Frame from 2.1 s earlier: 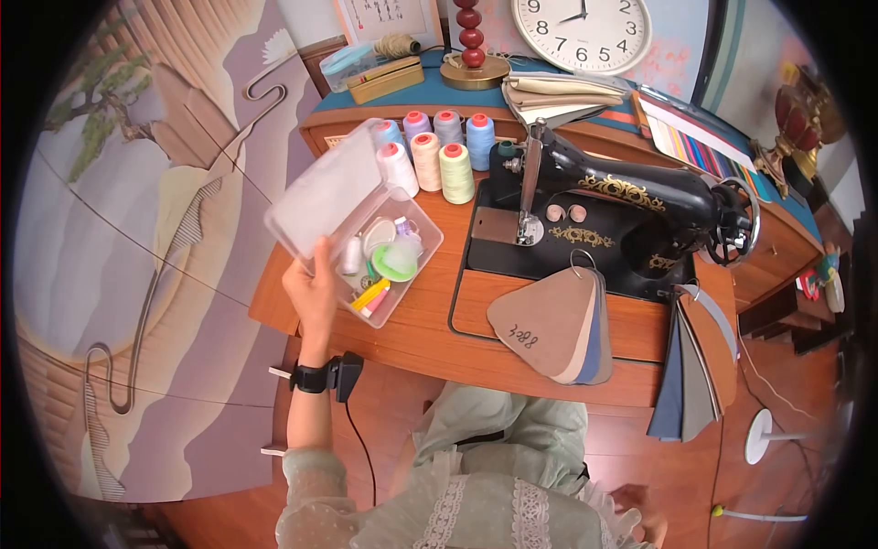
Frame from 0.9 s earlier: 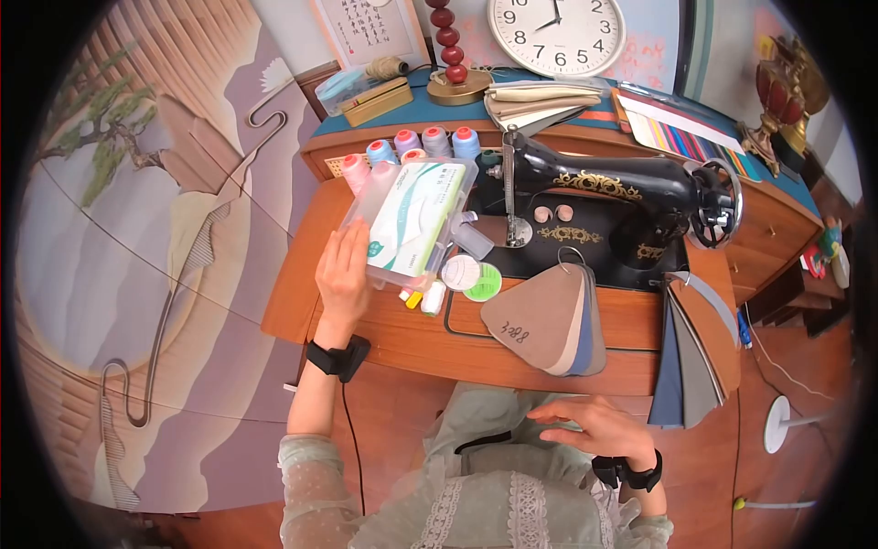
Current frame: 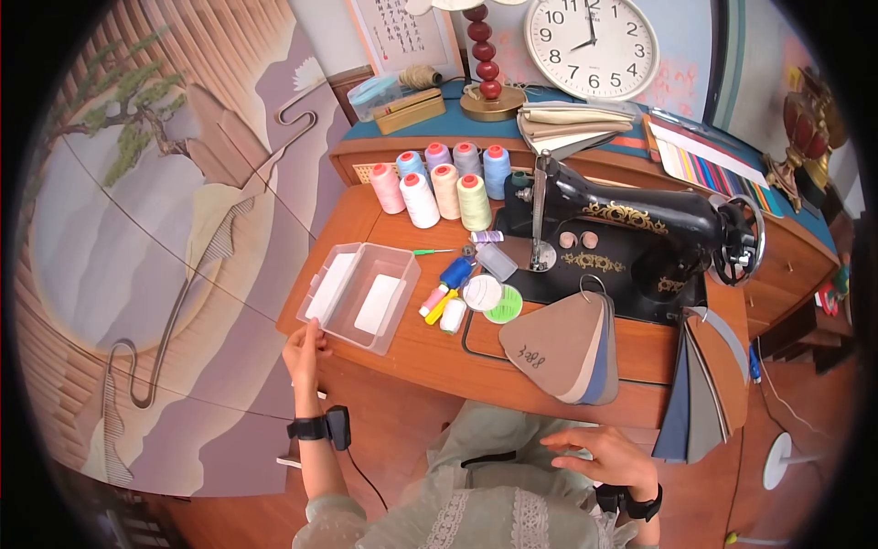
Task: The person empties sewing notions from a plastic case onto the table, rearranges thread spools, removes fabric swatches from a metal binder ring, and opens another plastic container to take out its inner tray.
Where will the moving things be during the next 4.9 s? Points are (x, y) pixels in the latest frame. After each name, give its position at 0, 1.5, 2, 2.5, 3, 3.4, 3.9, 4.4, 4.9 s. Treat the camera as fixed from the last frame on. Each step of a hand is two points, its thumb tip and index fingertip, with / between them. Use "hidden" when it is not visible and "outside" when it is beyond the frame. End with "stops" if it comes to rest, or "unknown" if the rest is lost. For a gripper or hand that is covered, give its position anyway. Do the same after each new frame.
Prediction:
clear rectangular plastic case: (361, 295) (377, 305) stops
large white thread spool: (420, 200) (440, 244) stops
large pink thread spool: (387, 188) (398, 234) (394, 225) stops
large peach thread spool: (446, 191) (461, 219) (474, 228) stops
large light blue thread spool: (410, 166) (435, 200) stops
large grey thread spool: (466, 159) (466, 159) (470, 170) (474, 182) stops
large blue thread spool: (497, 170) (497, 170) (501, 172) (494, 198) stops
metal binder ring: (593, 288) (593, 288) (593, 288) (593, 288) (596, 290) (591, 277) (580, 267) (567, 272) (568, 294)
left hand: (307, 318)/(316, 325) (453, 179)/(425, 161) (496, 182)/(493, 154) (488, 219)/(486, 211) (584, 283)/(570, 287) (581, 275)/(579, 278) (567, 259)/(571, 267) (575, 300)/(584, 285) (566, 289)/(566, 286)
right hand: (555, 464)/(550, 442) (568, 473)/(563, 453) (569, 474)/(562, 453) (580, 459)/(577, 437) (628, 299)/(627, 289) (606, 278)/(604, 273) (599, 265)/(598, 268) (601, 263)/(596, 261) (587, 301)/(584, 284)

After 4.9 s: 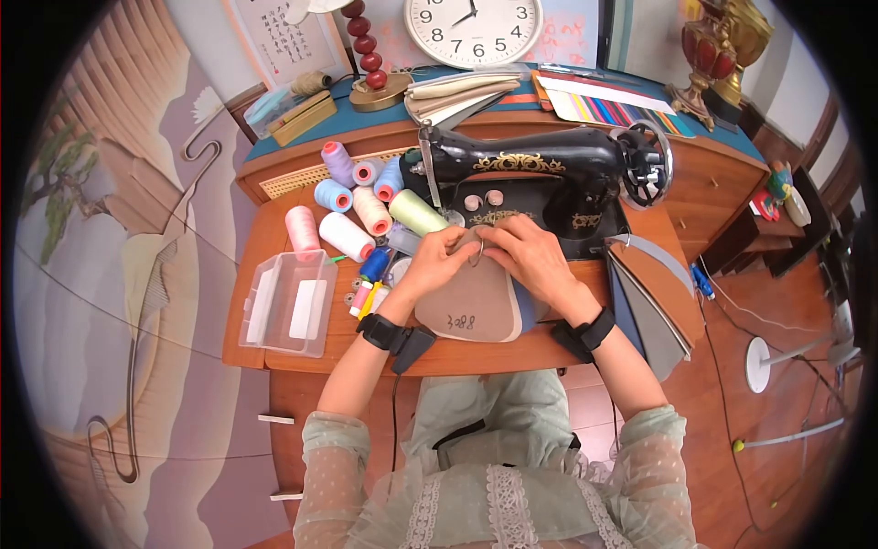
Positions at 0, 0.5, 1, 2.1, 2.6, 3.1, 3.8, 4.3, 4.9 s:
beige fabric swatch stack: (473, 295) (475, 299) (479, 300) (493, 310) stops
brown, grey and blue swatch stack: (650, 301) (650, 301) (650, 301) (650, 301) (650, 301) (638, 311) (609, 308) (601, 304) (599, 305)
metal binder ring: (475, 248) (477, 218) (490, 221) (488, 230) (492, 245) (489, 240) (473, 219) stops
metal binder ring: (619, 243) (619, 243) (619, 243) (619, 243) (619, 243) (602, 244) (570, 246) (560, 250) (559, 247)
left hand: (476, 246)/(476, 244) (476, 245)/(477, 252) (481, 254)/(473, 248) (462, 239)/(476, 248) (474, 248)/(481, 257) (475, 236)/(478, 242) (556, 265)/(558, 248) (551, 270)/(550, 253) (546, 273)/(539, 247)
right hand: (498, 251)/(490, 235) (494, 246)/(486, 232) (498, 223)/(495, 227) (510, 229)/(501, 222) (508, 234)/(501, 230) (615, 241)/(621, 226) (574, 250)/(575, 254) (564, 257)/(560, 246) (566, 244)/(564, 244)

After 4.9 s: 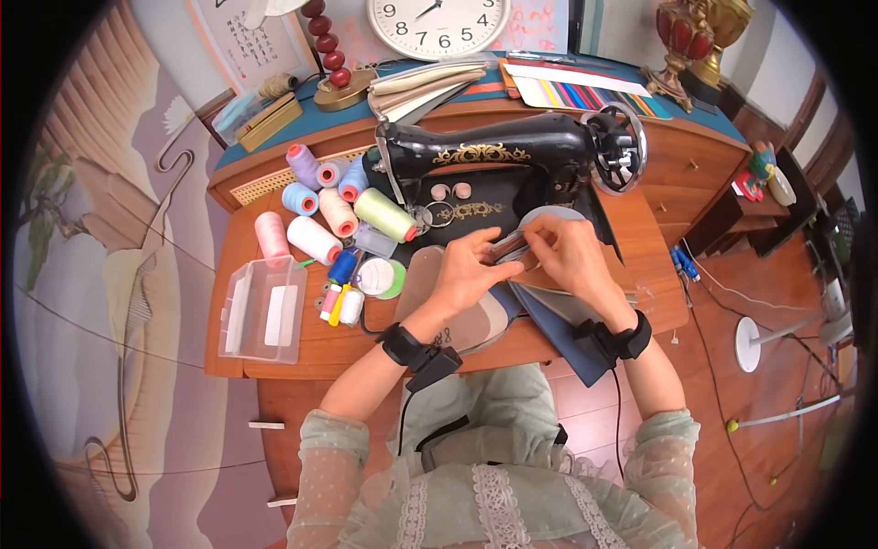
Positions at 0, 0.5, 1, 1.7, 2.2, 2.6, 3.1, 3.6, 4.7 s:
brown, grey and blue swatch stack: (569, 299) (565, 293) (561, 294) (549, 291) stops
metal binder ring: (527, 239) (532, 228) (503, 219) (495, 232) (494, 203) (484, 203) (484, 231) (485, 228) (477, 210)
left hand: (515, 267)/(507, 239) (513, 267)/(502, 242) (511, 275)/(502, 243) (505, 269)/(497, 248) (465, 228)/(487, 237) (462, 226)/(477, 233) (471, 229)/(478, 235) (468, 230)/(476, 236) (457, 248)/(459, 258)
right hand: (533, 236)/(531, 236) (528, 226)/(529, 217) (512, 233)/(518, 236) (481, 212)/(486, 223) (494, 208)/(487, 214) (497, 210)/(485, 214) (497, 219)/(489, 209) (501, 218)/(495, 211) (455, 194)/(453, 188)

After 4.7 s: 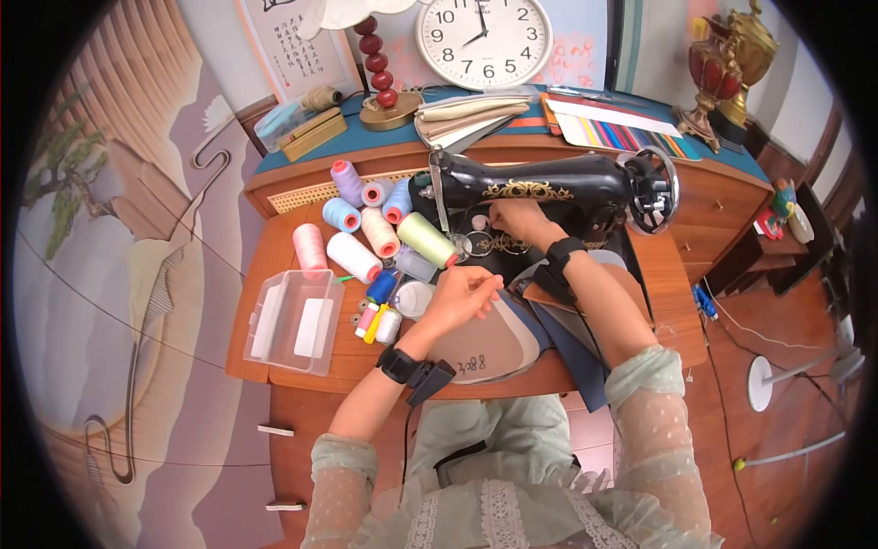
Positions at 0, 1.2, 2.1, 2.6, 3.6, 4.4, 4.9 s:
clear oval lidded container: hidden hidden hidden (742, 204) (497, 264) (468, 262) (512, 246)
white oval inner tray: hidden hidden hidden (762, 197) (504, 246) (486, 256) (534, 248)
left hand: (499, 279)/(498, 289) (511, 253)/(512, 254) (483, 310)/(488, 315) (557, 331)/(567, 312) (478, 285)/(486, 266) (472, 300)/(445, 243) (482, 276)/(494, 204)
right hand: (495, 225)/(493, 219) (524, 221)/(515, 207) (649, 211)/(663, 183) (765, 236)/(782, 193) (534, 264)/(526, 241) (543, 250)/(538, 215) (548, 264)/(540, 224)

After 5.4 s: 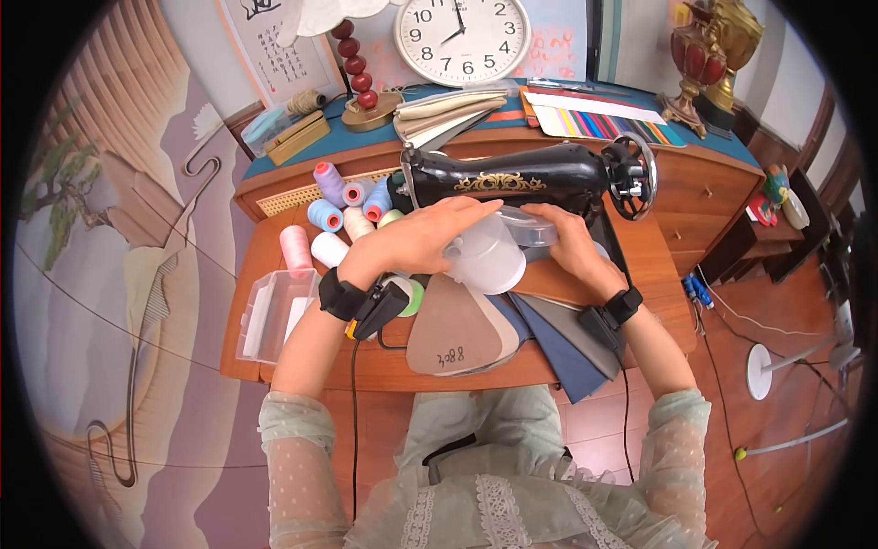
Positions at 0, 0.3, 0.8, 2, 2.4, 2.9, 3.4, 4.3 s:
clear oval lidded container: (490, 250) (497, 246) (476, 236) (467, 230) (455, 237) (437, 251) (444, 258) (435, 216)
white oval inner tray: (494, 265) (502, 257) (490, 244) (519, 232) (498, 232) (476, 240) (457, 236) (440, 214)
left hand: (450, 261)/(500, 201) (455, 255)/(517, 193) (455, 266)/(461, 189) (447, 271)/(439, 186) (445, 275)/(421, 198) (432, 277)/(422, 219) (437, 278)/(435, 232) (393, 238)/(410, 201)
right hand: (550, 232)/(528, 207) (564, 239)/(544, 213) (557, 238)/(555, 204) (522, 236)/(517, 225) (506, 231)/(497, 217) (489, 238)/(492, 232) (472, 233)/(480, 228) (535, 191)/(530, 173)

